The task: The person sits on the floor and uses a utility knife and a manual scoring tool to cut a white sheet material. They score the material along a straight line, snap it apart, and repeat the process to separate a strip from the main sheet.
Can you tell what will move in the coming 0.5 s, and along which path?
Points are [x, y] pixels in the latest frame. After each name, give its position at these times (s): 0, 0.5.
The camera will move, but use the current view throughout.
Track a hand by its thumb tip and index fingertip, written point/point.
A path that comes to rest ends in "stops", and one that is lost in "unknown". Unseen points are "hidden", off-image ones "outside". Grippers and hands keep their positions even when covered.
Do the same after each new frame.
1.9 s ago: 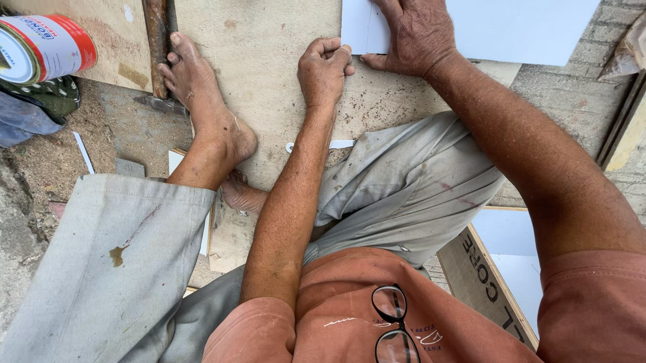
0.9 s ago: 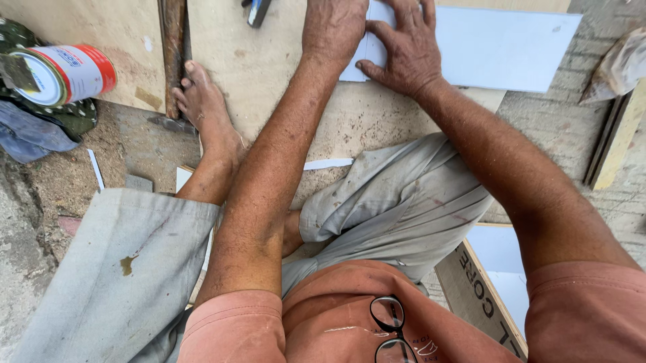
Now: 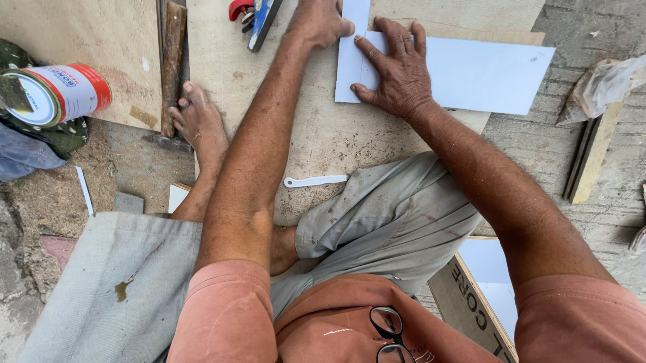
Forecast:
long white laminate strip: [353, 30] [361, 15]

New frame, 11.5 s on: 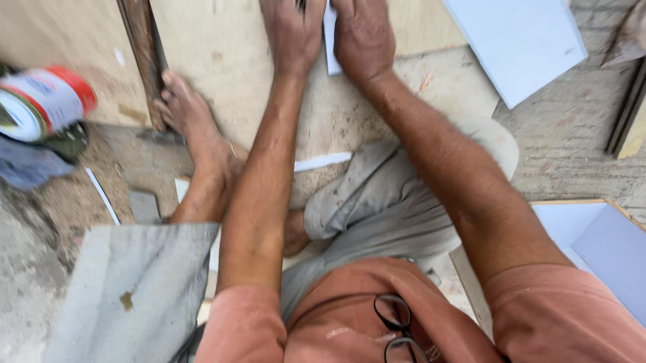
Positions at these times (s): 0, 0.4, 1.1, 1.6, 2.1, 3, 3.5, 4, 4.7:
large white laminate sheet: [515, 35] [515, 35] [515, 35] [515, 35] [515, 35] [515, 35] [515, 35] [515, 35] outside
short white laminate piece: [333, 42] [330, 43] [333, 43] [335, 43] [334, 43] [334, 43] [332, 32] [328, 27] outside
blue hand plane: [303, 4] [311, 23] [309, 17] [306, 6] [303, 1] [302, 1] [307, 9] outside [237, 10]
left hand: outside [320, 38]/[301, 11] [330, 13]/[311, 5] [327, 2]/outside outside outside [322, 24]/[302, 2] outside outside
right hand: [346, 16]/[343, 10] [344, 13]/[333, 0] unknown

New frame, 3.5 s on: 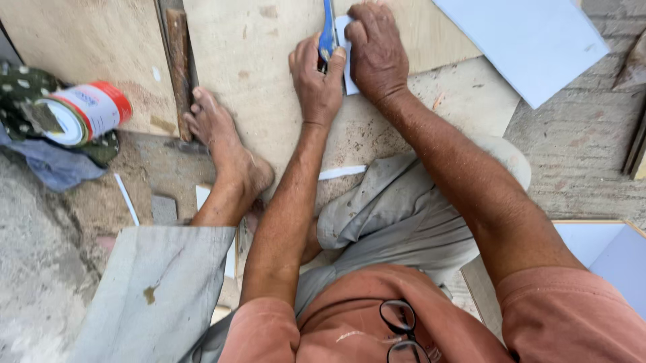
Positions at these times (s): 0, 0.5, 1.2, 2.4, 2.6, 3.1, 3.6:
large white laminate sheet: [520, 35] [520, 35] [543, 17] [499, 34] [502, 35] [488, 34] [487, 36]
short white laminate piece: [349, 55] [346, 51] outside [351, 55] [350, 55] [356, 56] [355, 57]
blue hand plane: [328, 35] [290, 2] [266, 36] stops
left hand: [340, 48]/[322, 28] [302, 18]/outside [375, 12]/outside [362, 98]/[354, 63] [360, 96]/[354, 64] [359, 96]/[362, 52] [359, 93]/[353, 64]
right hand: [356, 35]/[355, 35] [358, 26]/[350, 22] [413, 3]/outside [399, 94]/[380, 16] [395, 92]/[379, 18] [396, 92]/[379, 21] [393, 90]/[370, 36]

